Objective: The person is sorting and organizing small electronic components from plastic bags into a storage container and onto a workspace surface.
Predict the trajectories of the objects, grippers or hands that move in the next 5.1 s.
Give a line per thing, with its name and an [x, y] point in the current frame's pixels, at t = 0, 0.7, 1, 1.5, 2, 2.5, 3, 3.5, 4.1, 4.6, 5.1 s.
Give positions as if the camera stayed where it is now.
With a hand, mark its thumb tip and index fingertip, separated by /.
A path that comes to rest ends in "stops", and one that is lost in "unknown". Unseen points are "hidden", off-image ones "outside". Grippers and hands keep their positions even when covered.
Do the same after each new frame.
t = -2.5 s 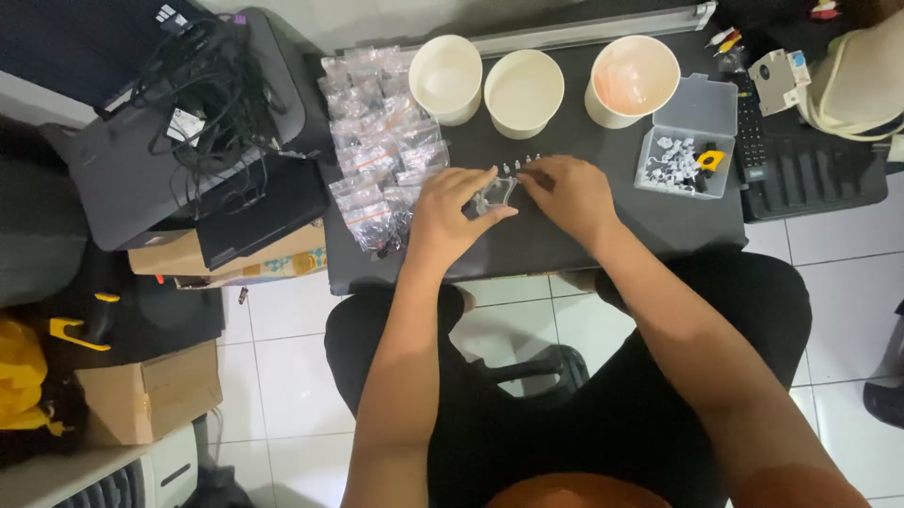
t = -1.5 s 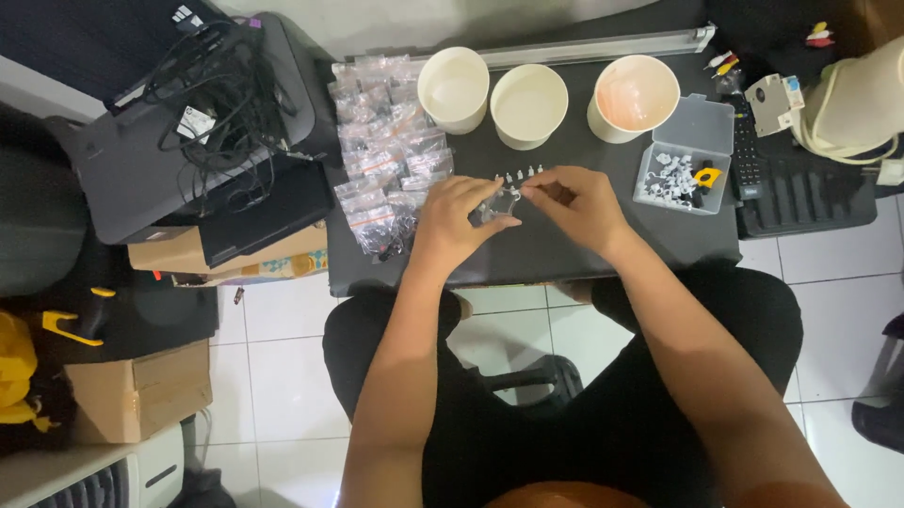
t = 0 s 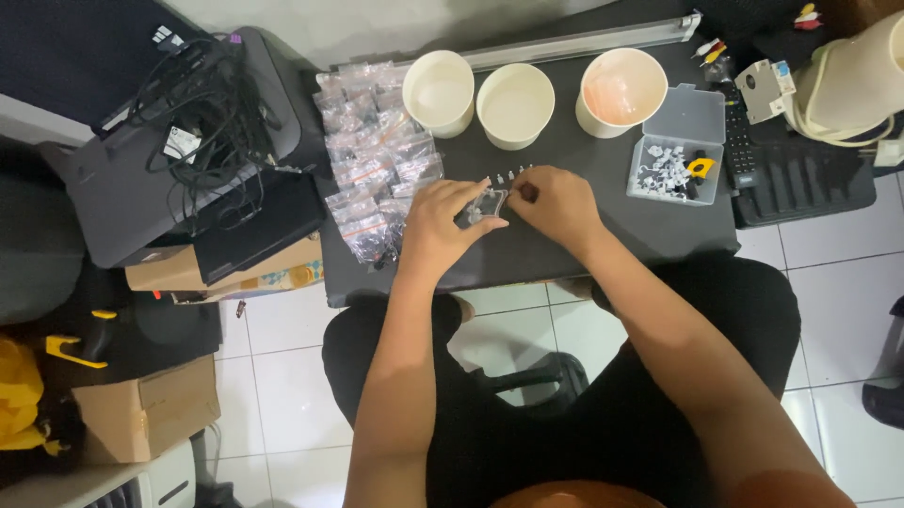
left hand: [504, 223]/[488, 182] [504, 223]/[487, 185] [501, 220]/[483, 183] [502, 223]/[484, 183] [512, 225]/[494, 189] [507, 225]/[489, 184] [508, 222]/[493, 186] [502, 211]/[494, 200] [518, 220]/[503, 181] [502, 216]/[479, 176] [511, 220]/[489, 181]
right hand: [514, 195]/[518, 190] [512, 191]/[507, 187] [508, 193]/[506, 184] [504, 197]/[508, 189] [521, 184]/[521, 181] [519, 199]/[511, 187] [511, 201]/[508, 196] [512, 198]/[509, 188] [515, 198]/[511, 189] [548, 169]/[546, 159] [541, 165]/[540, 161]

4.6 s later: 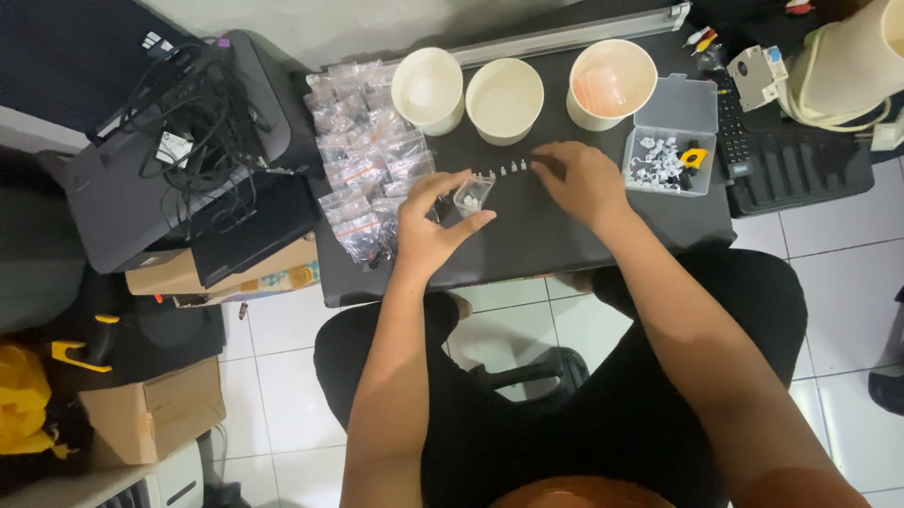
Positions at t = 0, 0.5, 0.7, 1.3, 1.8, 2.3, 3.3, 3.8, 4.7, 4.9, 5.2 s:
small white cable clip: [523, 164] [527, 165] [528, 150] [497, 181] hidden hidden hidden hidden hidden hidden hidden
small white cable clip: [514, 167] [514, 167] [514, 167] [514, 167] [514, 167] [514, 167] [518, 170] [494, 194] hidden hidden hidden
left hand: [492, 212]/[468, 172] [501, 216]/[478, 177] [501, 218]/[479, 179] [512, 220]/[489, 180] [508, 220]/[487, 179] [499, 220]/[478, 177] stops
right hand: [540, 164]/[538, 153] [533, 160]/[531, 156] [534, 148]/[531, 141] [510, 181]/[503, 174] [506, 193]/[497, 183] [524, 170]/[521, 166] [529, 164]/[528, 161] [507, 188]/[504, 183] [514, 173]/[515, 170] [519, 162]/[517, 160] [512, 183]/[510, 179]

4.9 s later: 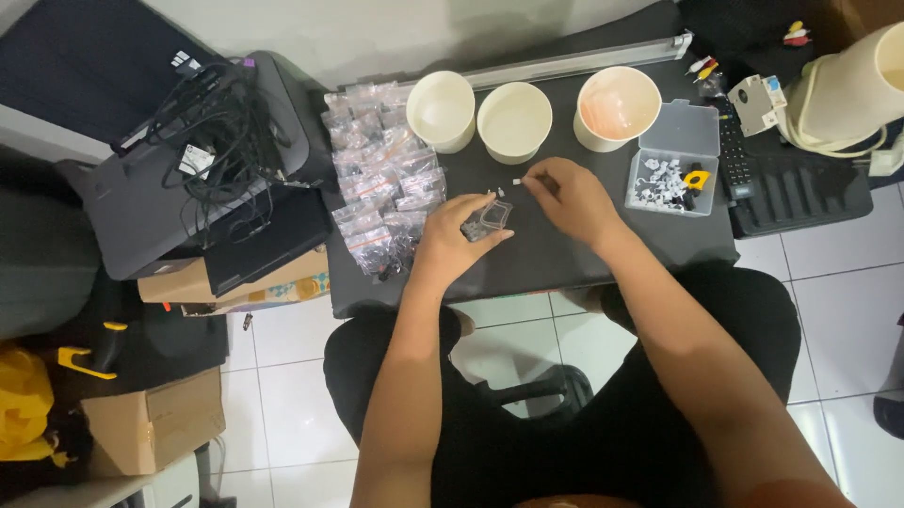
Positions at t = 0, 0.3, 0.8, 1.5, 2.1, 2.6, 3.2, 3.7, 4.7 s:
small clear zip bag: [487, 220] [487, 219] [487, 219] [481, 221] [483, 217] [484, 221] [479, 228] [488, 224] [510, 214]
small white cable clip: [517, 181] [509, 202] hidden hidden hidden hidden hidden hidden hidden
right hand: [529, 180]/[527, 178] [523, 200]/[521, 196] [523, 197]/[519, 192] [506, 195]/[504, 190] [512, 200]/[510, 191] [507, 214]/[501, 207] [499, 196]/[495, 184] [513, 185]/[512, 179] [523, 205]/[517, 197]

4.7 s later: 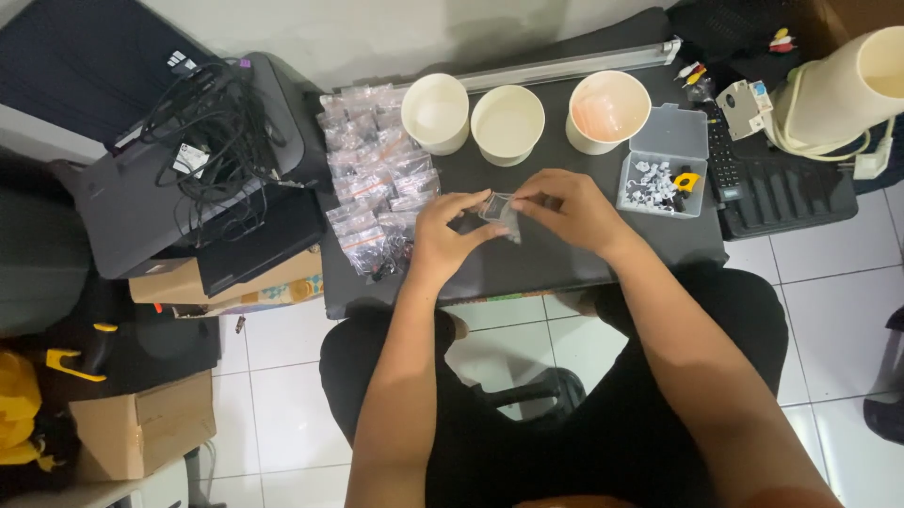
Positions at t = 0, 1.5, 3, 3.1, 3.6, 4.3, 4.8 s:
left hand: [507, 228]/[490, 193] [501, 219]/[474, 204] [495, 208]/[490, 207] [492, 206]/[488, 206] [490, 203]/[491, 203] [490, 202]/[490, 206] [507, 219]/[486, 186]

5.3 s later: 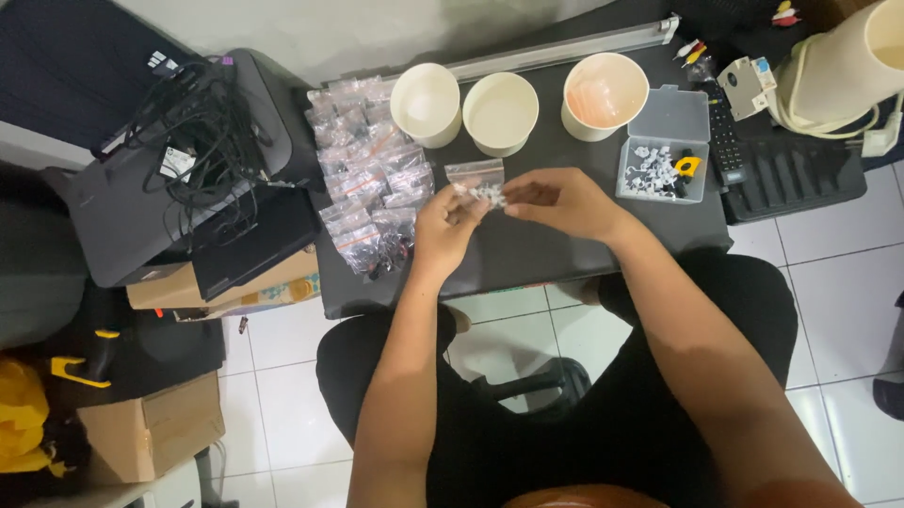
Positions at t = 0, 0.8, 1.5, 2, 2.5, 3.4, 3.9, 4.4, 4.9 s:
small clear zip bag: [479, 183] [486, 178] [483, 178] [489, 179] [467, 167] [445, 156] stops
left hand: [487, 199]/[476, 183] [495, 206]/[476, 183] [480, 198]/[466, 185] [500, 211]/[469, 186] [458, 187]/[445, 180] [436, 173]/[438, 163] [440, 175]/[441, 160] [449, 168]/[452, 165] [519, 186]/[521, 181]
right hand: [506, 215]/[501, 194] [509, 201]/[507, 182] [503, 197]/[503, 184] [508, 211]/[509, 189] [488, 186]/[489, 182] [461, 181]/[458, 161] [459, 185]/[456, 156] [469, 176]/[462, 157] [531, 202]/[527, 195]

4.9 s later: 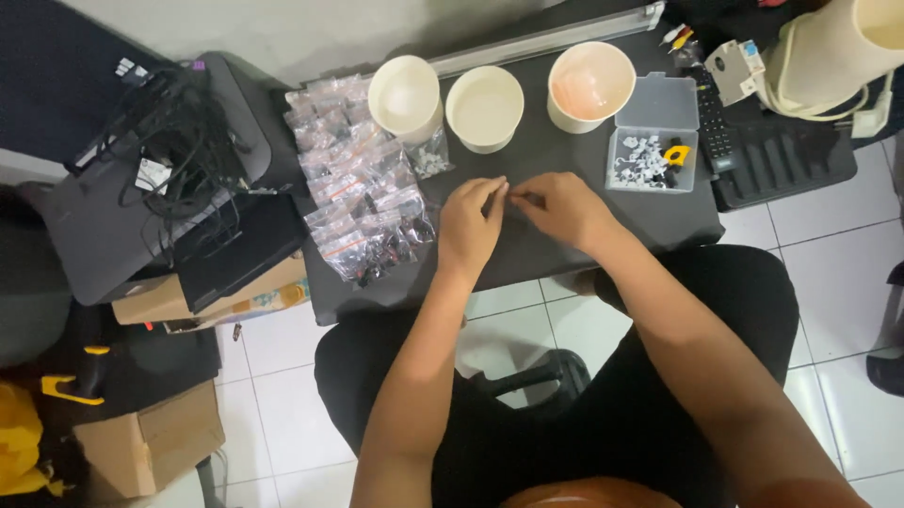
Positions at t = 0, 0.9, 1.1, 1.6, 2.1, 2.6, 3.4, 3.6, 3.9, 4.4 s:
small white cable clip: hidden hidden hidden [570, 178] [550, 188] [464, 171] [456, 182] stops
left hand: [506, 187]/[508, 181] [587, 190]/[589, 186] [574, 194]/[575, 189] [560, 178]/[556, 172] [541, 185]/[538, 190] [459, 170]/[459, 169] [453, 179]/[451, 179] [455, 176]/[453, 176] [497, 178]/[498, 176] [571, 191]/[570, 188]
right hand: [519, 202]/[514, 195] [633, 171]/[632, 166] [638, 160]/[631, 160] [582, 185]/[582, 174] [558, 198]/[561, 186] [525, 197]/[521, 184] [505, 210]/[504, 201] [507, 207]/[505, 198] [541, 181]/[539, 171] [627, 174]/[631, 166]

